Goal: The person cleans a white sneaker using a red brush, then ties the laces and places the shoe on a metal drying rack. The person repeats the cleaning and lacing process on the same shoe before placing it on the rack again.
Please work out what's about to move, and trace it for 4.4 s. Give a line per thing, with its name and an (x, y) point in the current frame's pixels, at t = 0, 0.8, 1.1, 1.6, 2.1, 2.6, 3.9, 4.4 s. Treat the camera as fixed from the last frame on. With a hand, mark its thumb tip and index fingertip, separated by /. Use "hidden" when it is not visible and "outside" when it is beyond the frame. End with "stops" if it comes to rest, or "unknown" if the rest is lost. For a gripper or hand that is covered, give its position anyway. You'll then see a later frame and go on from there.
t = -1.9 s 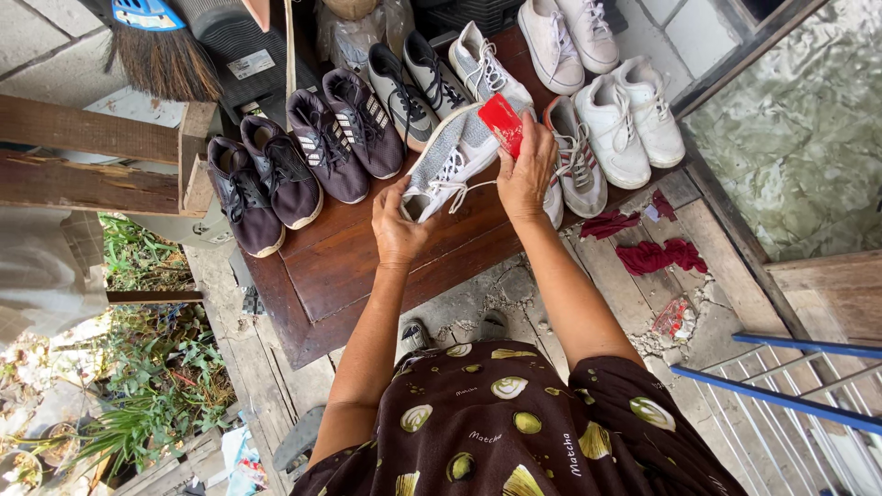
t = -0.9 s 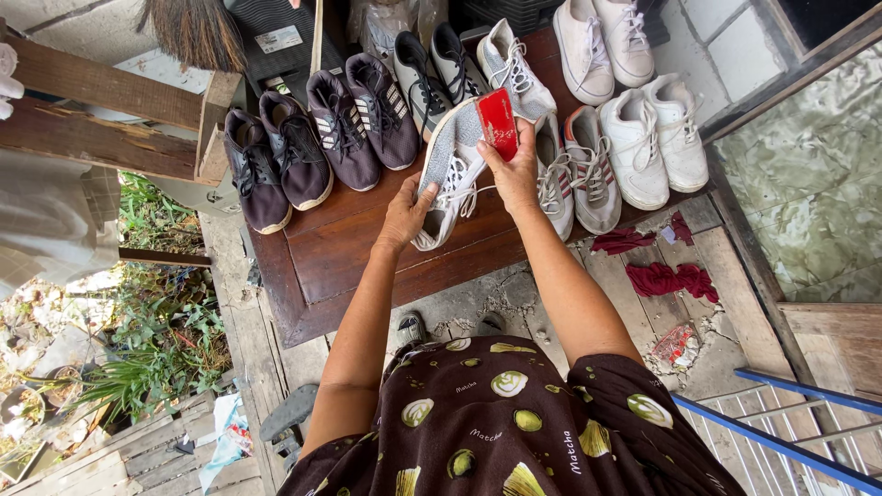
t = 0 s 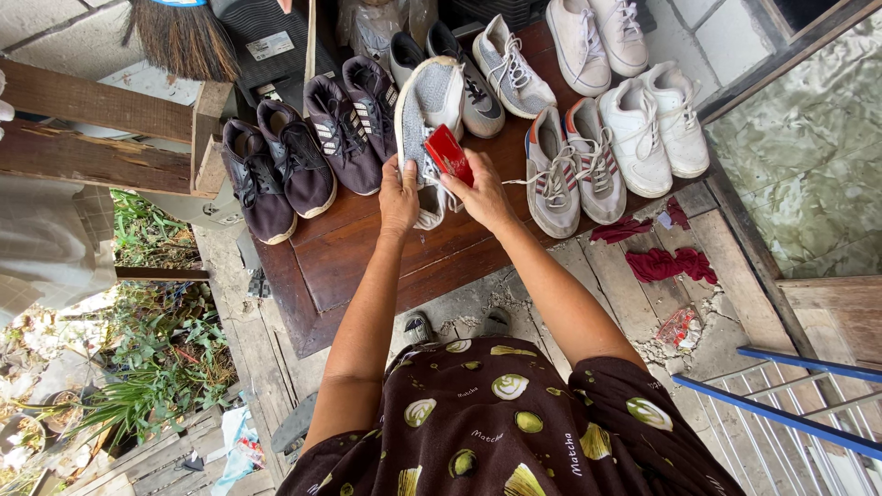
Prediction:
white and grey knit sneaker: (425, 135) (414, 203) (416, 199) (426, 214) (424, 221) (423, 224) (416, 229) (417, 228)
red brush: (448, 156) (478, 183) (479, 194) (528, 187) (514, 188) stops
left hand: (411, 162)/(405, 157) (422, 221)/(407, 199) (437, 229)/(434, 221) (428, 218)/(426, 219) (401, 178)/(411, 184) (384, 174)/(387, 171) (396, 236)/(385, 243) (397, 219)/(397, 223)
right hand: (444, 174)/(459, 149) (479, 187)/(477, 184) (470, 210)/(485, 203) (517, 204)/(545, 190) (474, 201)/(483, 196) (431, 210)/(429, 210) (423, 237)/(437, 248) (465, 207)/(476, 204)

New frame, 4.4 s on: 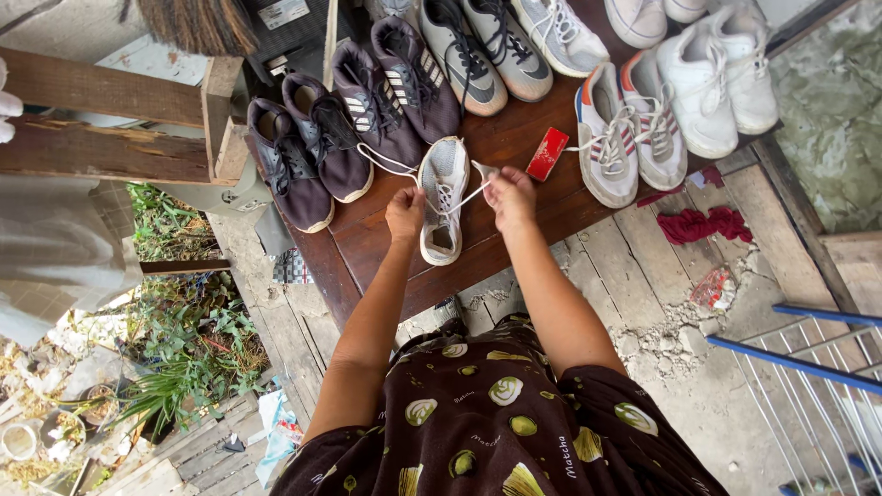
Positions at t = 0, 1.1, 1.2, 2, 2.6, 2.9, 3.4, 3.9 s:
left hand: (422, 191)/(422, 195) (419, 199)/(376, 169) (415, 204)/(373, 172) (434, 186)/(435, 184) (444, 183)/(447, 173) (405, 174)/(415, 181) (349, 208)/(329, 201) (424, 211)/(418, 201)
right hand: (492, 174)/(503, 171) (433, 174)/(433, 173) (425, 177)/(423, 177) (449, 171)/(449, 170) (466, 177)/(465, 175) (477, 167)/(476, 162) (544, 169)/(555, 157) (450, 199)/(447, 181)

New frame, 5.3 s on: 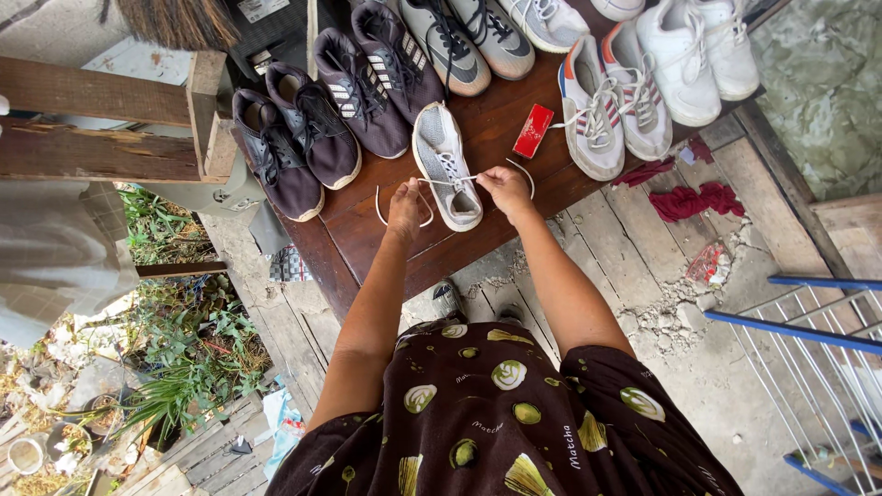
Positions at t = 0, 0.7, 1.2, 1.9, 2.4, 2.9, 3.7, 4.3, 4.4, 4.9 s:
left hand: (414, 175)/(421, 184) (440, 166)/(444, 159) (419, 171)/(403, 162) (442, 197)/(436, 194) (429, 194)/(428, 209) (403, 176)/(406, 170) (443, 203)/(442, 192) (458, 186)/(456, 180) (456, 187)/(456, 183) (451, 180)/(449, 177)
right hand: (477, 173)/(478, 175) (502, 151)/(494, 149) (497, 150)/(511, 133) (466, 187)/(467, 182) (474, 186)/(481, 182) (483, 146)/(478, 148) (458, 194)/(459, 188) (468, 180)/(470, 180) (466, 180)/(468, 180) (459, 188)/(465, 181)

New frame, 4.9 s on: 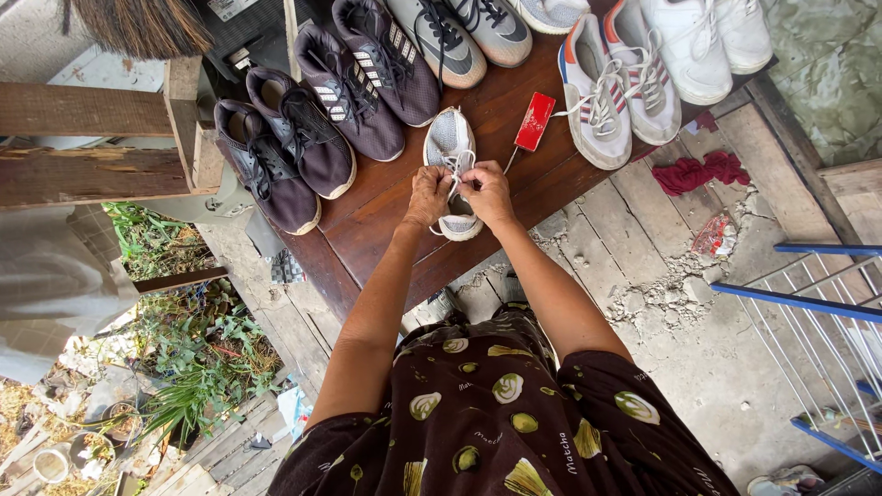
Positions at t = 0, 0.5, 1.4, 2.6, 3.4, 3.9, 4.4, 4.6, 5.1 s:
white and grey knit sneaker: (453, 169) (447, 164) (450, 164) (468, 190) (466, 187) (471, 177) stops
left hand: (450, 178)/(448, 175) (439, 158)/(446, 162) (450, 200)/(453, 187) (442, 190)/(438, 191) (462, 203)/(456, 199) (479, 190)/(470, 191) (478, 186)/(471, 187) stops
right hand: (459, 186)/(465, 179) (467, 159)/(467, 156) (461, 190)/(466, 186) (483, 191)/(482, 185) (479, 204)/(481, 201) (483, 182)/(483, 180) stops

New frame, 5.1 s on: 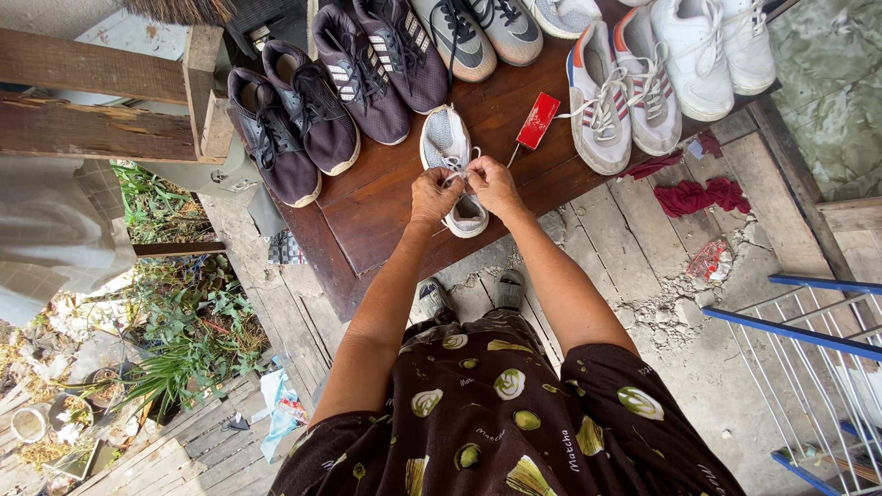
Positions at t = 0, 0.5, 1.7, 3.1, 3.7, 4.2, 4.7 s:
left hand: (459, 178)/(452, 179) (456, 185)/(448, 183) (448, 177)/(442, 171) (430, 166)/(423, 152) (420, 167)/(416, 162) (413, 153)/(409, 148) (407, 175)/(402, 166)
right hand: (468, 172)/(469, 171) (460, 180)/(462, 178) (471, 168)/(480, 176) (523, 119)/(537, 106) (518, 116)/(533, 90) (509, 133)/(520, 108) (448, 190)/(452, 180)

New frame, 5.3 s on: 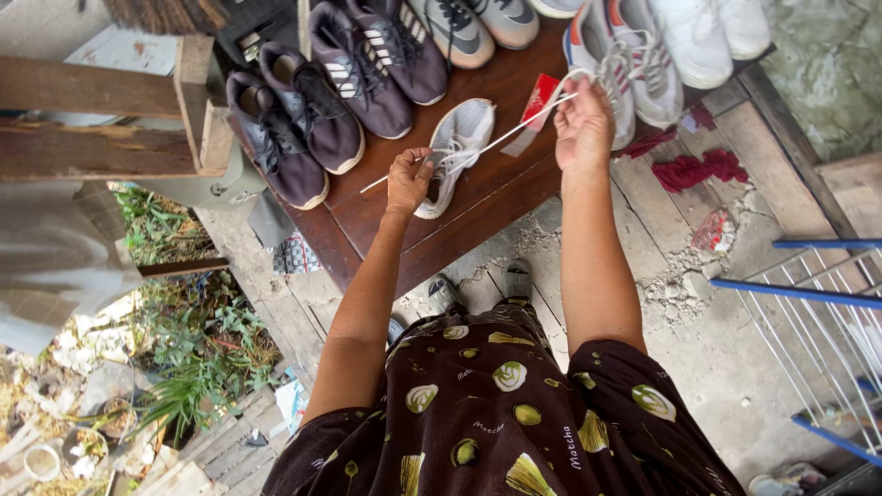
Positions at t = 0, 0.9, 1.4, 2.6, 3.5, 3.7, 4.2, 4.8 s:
white and grey knit sneaker: (455, 156) (441, 155) (444, 157) (492, 108) (507, 111) (510, 110) (497, 115) (499, 107)
left hand: (432, 164)/(427, 152) (372, 161)/(363, 155) (429, 174)/(408, 167) (473, 137)/(448, 121) (489, 139)/(461, 126) (494, 140)/(464, 125) (478, 142)/(457, 132) (484, 139)/(453, 127)
right hand: (586, 82)/(586, 80) (455, 164)/(466, 161) (448, 180)/(449, 180) (494, 142)/(500, 139) (520, 128)/(527, 122) (513, 134)/(519, 124) (512, 120)/(519, 118) (501, 134)/(511, 125)

